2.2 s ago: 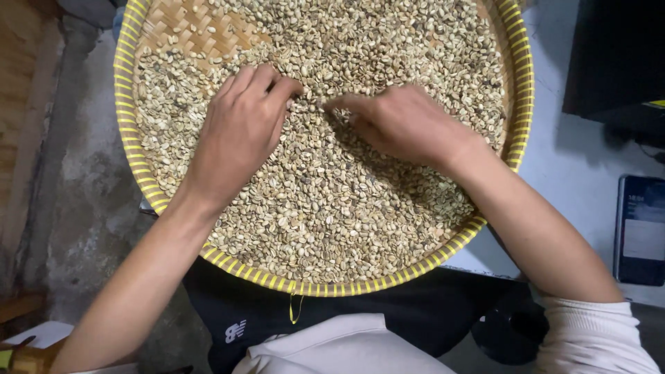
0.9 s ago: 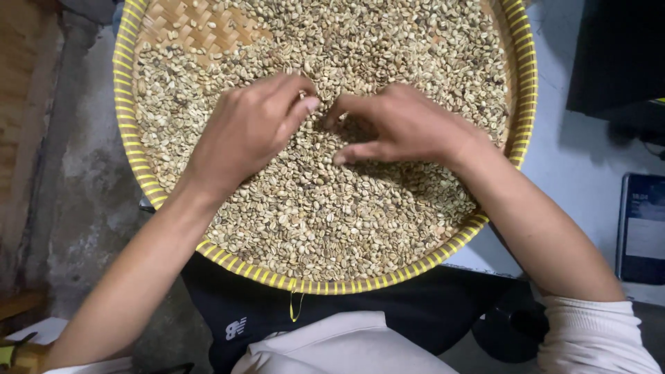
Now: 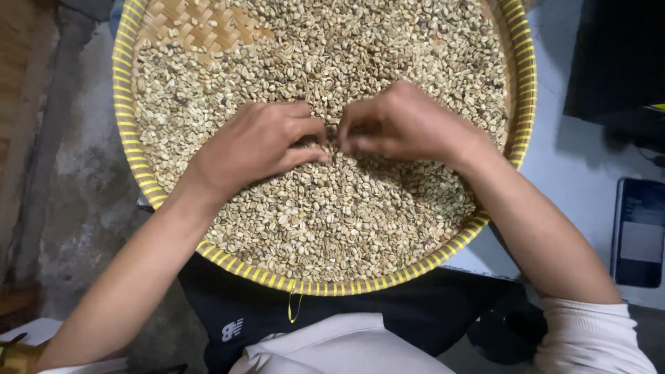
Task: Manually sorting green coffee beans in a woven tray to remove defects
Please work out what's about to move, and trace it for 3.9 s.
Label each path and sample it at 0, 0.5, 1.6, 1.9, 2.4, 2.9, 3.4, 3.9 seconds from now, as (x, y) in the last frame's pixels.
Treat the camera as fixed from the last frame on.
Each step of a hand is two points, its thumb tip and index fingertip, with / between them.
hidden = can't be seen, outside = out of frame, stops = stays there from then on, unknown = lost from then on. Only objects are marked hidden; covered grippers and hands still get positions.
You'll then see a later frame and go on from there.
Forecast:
left hand: (325, 157)/(318, 139) (312, 130)/(311, 112) (306, 105)/(303, 93) (303, 103)/(302, 96) (311, 118)/(313, 98) (318, 125)/(311, 116) (320, 132)/(313, 115) (294, 106)/(303, 92)
right hand: (342, 148)/(339, 141) (328, 188)/(334, 181) (357, 118)/(342, 112) (369, 97)/(363, 94) (365, 104)/(342, 92) (357, 111)/(347, 106) (358, 102)/(362, 94) (362, 99)/(357, 100)

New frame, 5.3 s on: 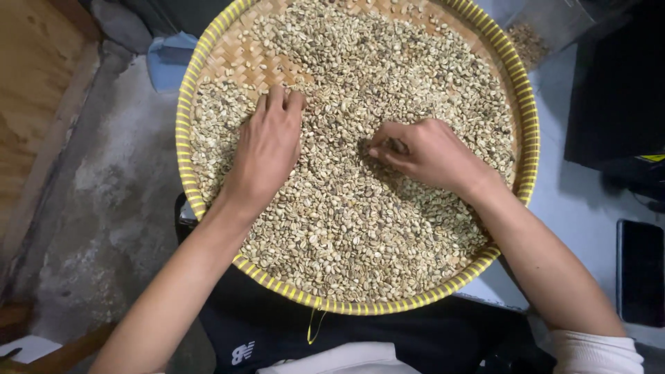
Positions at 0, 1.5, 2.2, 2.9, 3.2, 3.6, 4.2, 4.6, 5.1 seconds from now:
left hand: (288, 124)/(299, 116) (354, 174)/(342, 145) (322, 142)/(335, 141) (345, 156)/(342, 137) (340, 148)/(340, 135) (342, 151)/(342, 138) (341, 152)/(341, 138) (356, 165)/(353, 146) (360, 157)/(365, 140)
right hand: (379, 158)/(375, 153) (387, 142)/(377, 133) (388, 153)/(369, 149) (398, 132)/(388, 129) (394, 135)/(384, 133) (381, 147)/(373, 142) (374, 154)/(368, 149) (386, 145)/(382, 151) (414, 108)/(412, 118)

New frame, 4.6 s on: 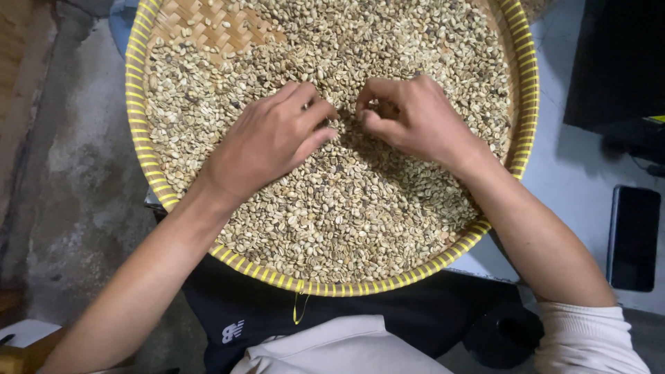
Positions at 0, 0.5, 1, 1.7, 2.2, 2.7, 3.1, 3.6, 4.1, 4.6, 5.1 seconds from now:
pile of green coffee beans: (337, 131) (344, 128) (347, 126) (352, 129) (348, 130) (341, 132) stops
handful of defective coffee beans: hidden hidden (425, 81) hidden hidden hidden hidden hidden hidden hidden (442, 54)
left hand: (333, 138)/(329, 116) (338, 129)/(341, 109) (347, 147)/(352, 131) (347, 152)/(354, 132) (346, 138)/(350, 127) (346, 129)/(341, 124) (348, 134)/(342, 118) (287, 90)/(289, 76) (326, 94)/(334, 86) (329, 130)/(320, 107) (318, 104)/(308, 88)
right hand: (367, 114)/(363, 121) (397, 68)/(395, 80) (404, 56)/(420, 79) (377, 89)/(382, 111) (371, 98)/(374, 114) (348, 142)/(363, 139) (371, 99)/(376, 119) (395, 71)/(376, 78) (403, 73)/(384, 90) (365, 129)/(356, 130) (442, 22)/(424, 24)

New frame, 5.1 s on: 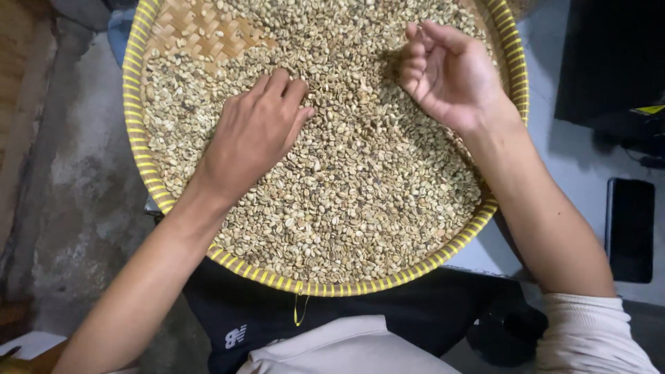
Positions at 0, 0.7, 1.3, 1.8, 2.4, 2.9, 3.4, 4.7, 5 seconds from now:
pile of green coffee beans: (326, 133) (332, 132) (332, 132) (332, 132) (332, 132) (341, 125) (342, 122) (343, 124) (339, 127)
handful of defective coffee beans: (428, 56) (449, 38) hidden hidden hidden hidden hidden hidden hidden
left hand: (309, 109)/(299, 94) (311, 113)/(299, 97) (303, 125)/(293, 107) (302, 132)/(293, 110) (301, 139)/(300, 122) (311, 260)/(283, 130) (275, 155)/(287, 125) (317, 41)/(359, 49) (309, 47)/(373, 53)
right hand: (426, 25)/(408, 28) (449, 56)/outside outside unknown

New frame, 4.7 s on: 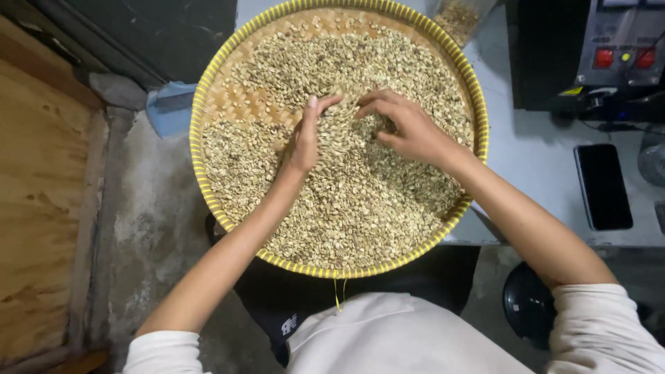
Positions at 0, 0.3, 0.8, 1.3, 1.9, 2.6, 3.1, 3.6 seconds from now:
left hand: (315, 100)/(343, 95) (311, 106)/(351, 99) (253, 143)/(282, 138) (290, 133)/(318, 122) (319, 130)/(318, 122) (304, 144)/(308, 130) (306, 155)/(311, 147) (306, 156)/(311, 148)
right hand: (375, 132)/(356, 117) (380, 155)/(369, 138) (319, 161)/(312, 150) (353, 121)/(337, 122) (342, 142)/(340, 130) (318, 135)/(319, 133) (334, 165)/(334, 159) (336, 167)/(335, 161)

